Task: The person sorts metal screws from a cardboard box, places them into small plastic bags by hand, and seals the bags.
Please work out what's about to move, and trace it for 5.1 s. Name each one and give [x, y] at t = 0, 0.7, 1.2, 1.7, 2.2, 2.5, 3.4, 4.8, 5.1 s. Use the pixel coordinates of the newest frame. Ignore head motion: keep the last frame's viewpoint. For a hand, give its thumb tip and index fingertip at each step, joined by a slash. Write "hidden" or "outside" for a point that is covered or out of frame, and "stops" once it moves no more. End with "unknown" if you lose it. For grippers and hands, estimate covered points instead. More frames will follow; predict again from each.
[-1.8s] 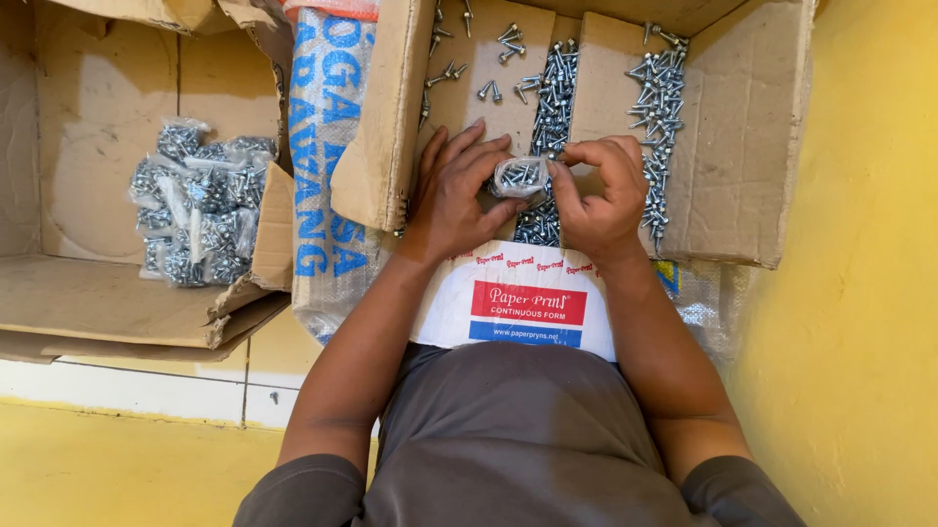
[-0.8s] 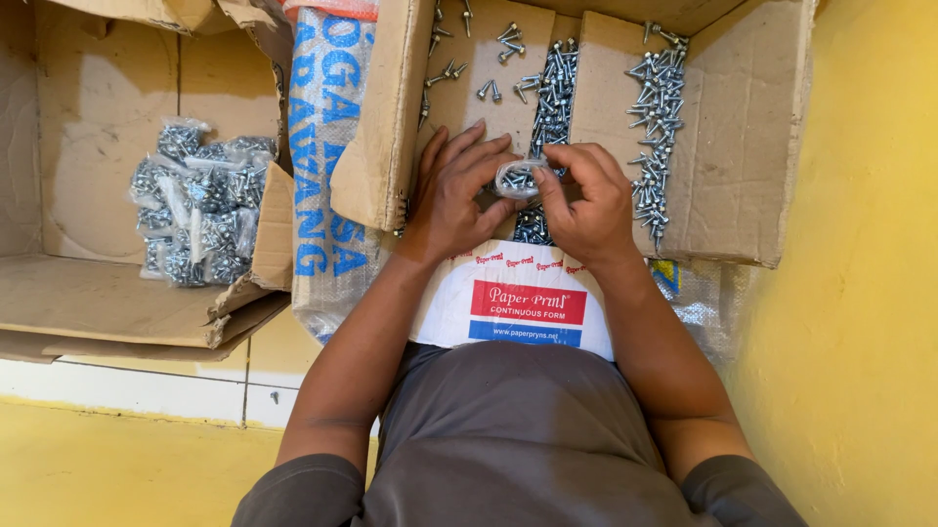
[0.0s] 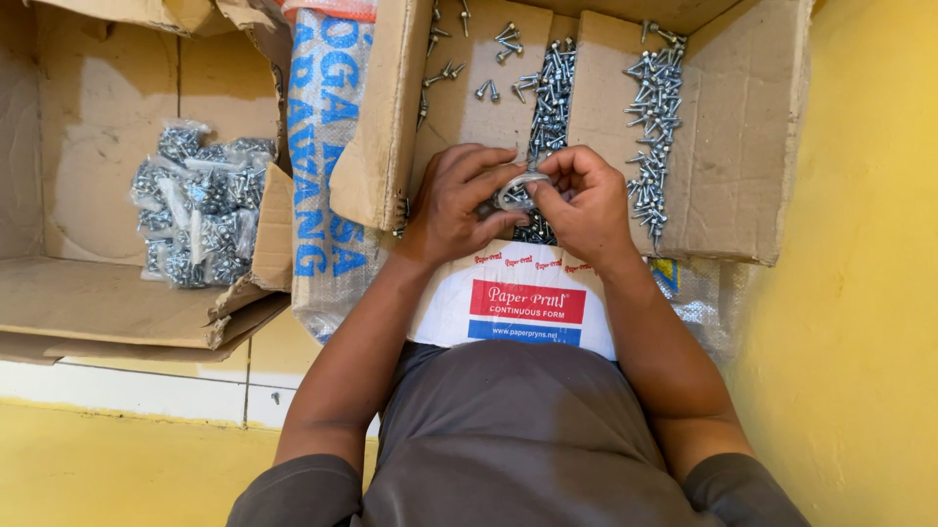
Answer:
left hand: [528, 218]/[527, 168] [525, 201]/[502, 199] [518, 216]/[519, 180] [508, 199]/[513, 174] [508, 200]/[512, 196] [506, 199]/[515, 199] [501, 183]/[521, 177] [510, 195]/[510, 162] [507, 197]/[512, 167]
right hand: [534, 182]/[540, 167] [537, 188]/[542, 180] [529, 192]/[542, 186] [556, 198]/[578, 177] [518, 200]/[513, 179] [524, 188]/[521, 185] [546, 177]/[545, 169] [546, 174]/[556, 155] [536, 181]/[544, 158]

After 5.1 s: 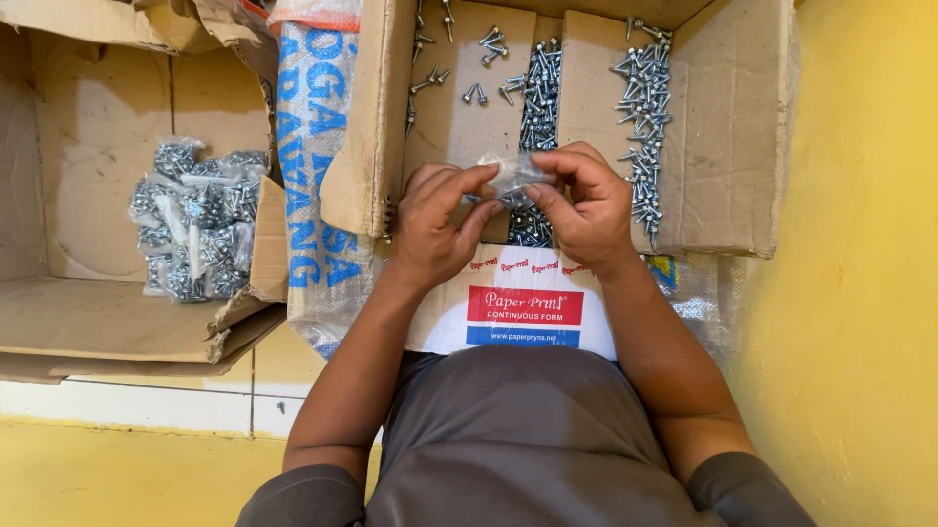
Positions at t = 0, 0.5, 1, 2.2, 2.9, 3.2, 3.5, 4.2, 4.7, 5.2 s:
small clear plastic bag filled with screws: [511, 180] [506, 192] [506, 192] [496, 187] [497, 191] [496, 198] [496, 198] [503, 189] [512, 194] [510, 198]
left hand: [497, 201]/[500, 171] [502, 201]/[497, 199] [483, 181]/[479, 174] [491, 207]/[479, 203] [499, 215]/[496, 201] [493, 218]/[491, 220] [489, 223]/[486, 223] [499, 215]/[501, 192] [502, 195]/[497, 171] [500, 212]/[503, 172]
right hand: [526, 183]/[532, 160] [525, 187]/[526, 177] [513, 203]/[522, 181] [521, 204]/[521, 202] [514, 212]/[519, 206] [518, 222]/[520, 217] [515, 227]/[516, 224] [518, 201]/[505, 179] [514, 218]/[504, 176] [500, 219]/[514, 175]

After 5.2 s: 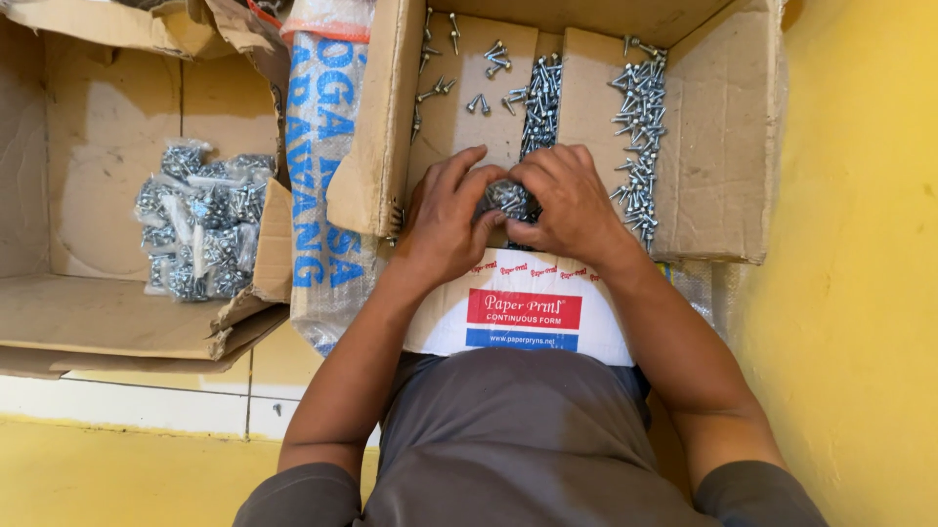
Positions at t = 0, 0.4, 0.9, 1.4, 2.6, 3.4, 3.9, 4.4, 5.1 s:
small clear plastic bag filled with screws: [509, 201] [508, 199] [511, 202] [511, 172] [140, 252] [161, 277] [163, 270] [189, 271] [185, 271]
left hand: [499, 215]/[502, 175] [486, 241]/[504, 235] [489, 242]/[501, 236] [468, 219]/[493, 216] [151, 294]/[177, 289] [154, 311]/[165, 309] [165, 300]/[164, 298] [163, 305]/[179, 295] [182, 301]/[170, 277]
right hand: [499, 222]/[512, 179] [518, 222]/[509, 178] [517, 219]/[508, 180] [520, 196]/[512, 142] [173, 254]/[118, 250] [193, 271]/[145, 265] [185, 266]/[145, 258] [222, 266]/[185, 255] [183, 264]/[170, 250]

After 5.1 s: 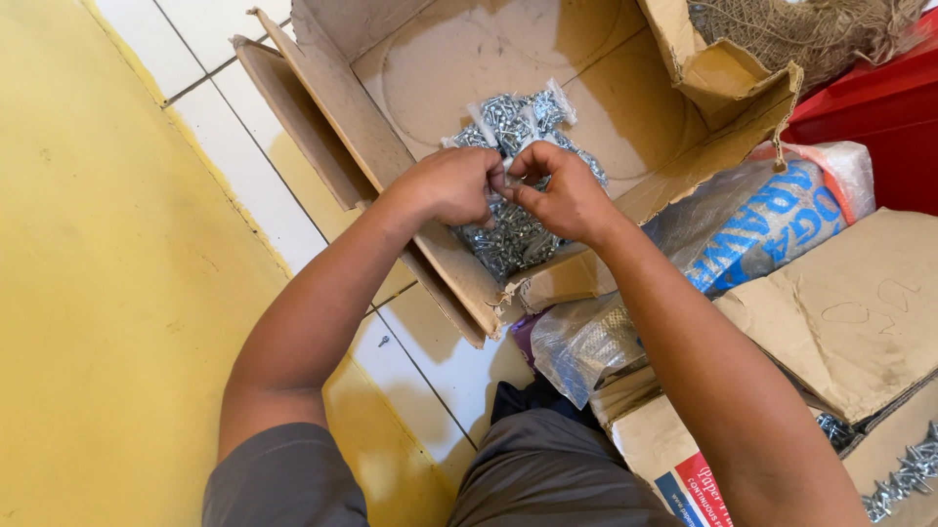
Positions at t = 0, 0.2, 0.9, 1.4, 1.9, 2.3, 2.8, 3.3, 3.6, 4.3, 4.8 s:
left hand: [488, 225]/[494, 195] [486, 218]/[498, 193] [498, 217]/[496, 202] [493, 203]/[491, 196] [487, 202]/[496, 173] [485, 220]/[511, 156] [474, 184]/[500, 155] [464, 204]/[481, 174] [469, 204]/[484, 171] [817, 305]/[866, 279] outside
right hand: [506, 193]/[510, 173] [514, 192]/[512, 160] [507, 203]/[510, 195] [504, 212]/[505, 199] [511, 197]/[519, 180] [514, 170]/[522, 180] [518, 183]/[520, 174] [515, 203]/[514, 199] [526, 197]/[522, 183] outside outside

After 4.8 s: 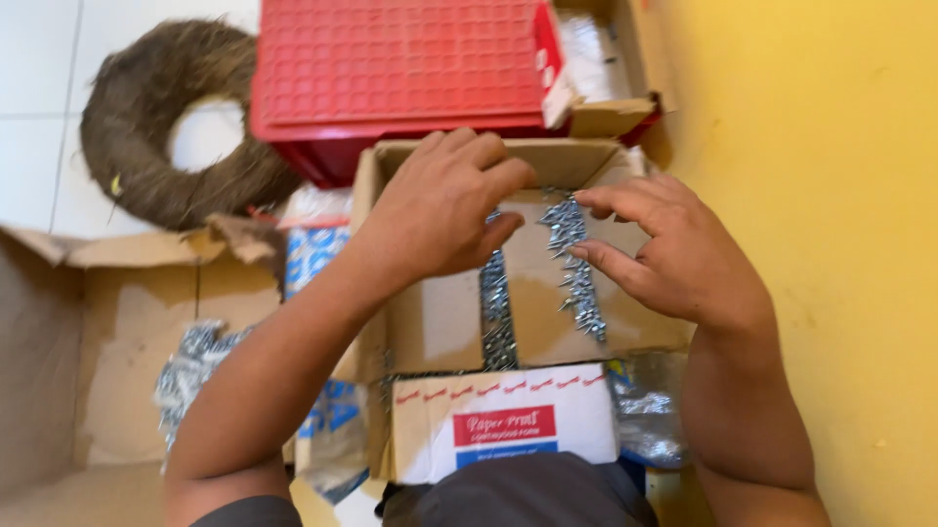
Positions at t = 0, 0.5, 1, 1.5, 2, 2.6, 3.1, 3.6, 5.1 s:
empty clear plastic bag: hidden [589, 76] [576, 21] outside [586, 164] [485, 247] [485, 255] [477, 250] [488, 237]
left hand: [516, 222]/[525, 184] [569, 177]/[585, 91] [543, 141]/[559, 62] [556, 158]/[572, 34] [552, 252]/[547, 185] [516, 317]/[499, 271] [507, 307]/[474, 259] [495, 307]/[471, 270] [490, 303]/[476, 286]
right hand: [580, 251]/[577, 199] [621, 126]/[599, 99] [578, 86]/[576, 90] [617, 47]/[599, 29] [644, 202]/[618, 181] [495, 286]/[496, 282] [498, 281]/[499, 280] [496, 278]/[500, 287] [507, 267]/[506, 256]

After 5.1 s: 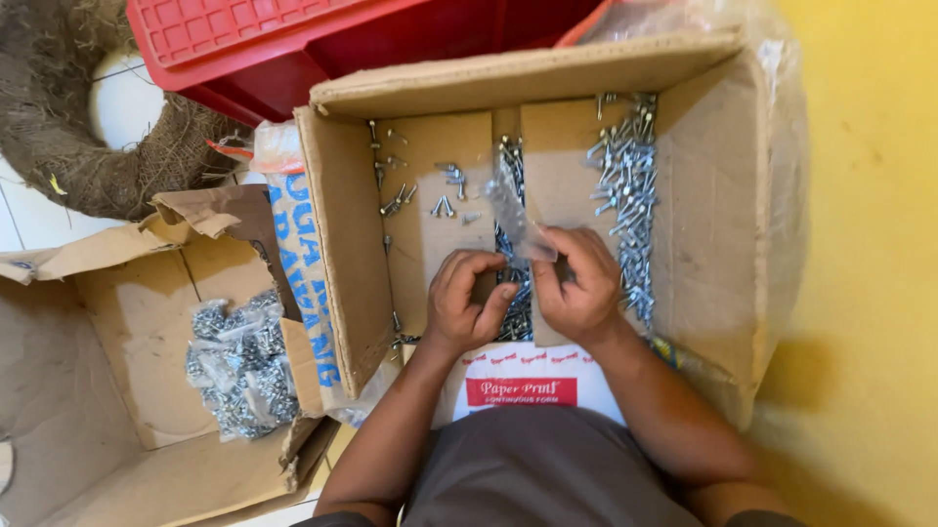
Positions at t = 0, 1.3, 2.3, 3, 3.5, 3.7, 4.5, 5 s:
empty clear plastic bag: [514, 214] [500, 213] [498, 206] [544, 242] [502, 258] [483, 238] [521, 252] [487, 277]
left hand: [515, 284]/[500, 258] [507, 266]/[495, 243] [507, 264]/[509, 256] [501, 330]/[480, 295] [483, 271]/[483, 252] [453, 262]/[454, 246] [472, 301]/[425, 279] [478, 289]/[473, 279]
right hand: [539, 246]/[539, 234] [530, 240]/[531, 220] [532, 248]/[523, 225] [534, 254]/[604, 193] [502, 287]/[501, 261] [513, 292]/[531, 246] [553, 242]/[597, 196] [527, 279]/[512, 267]

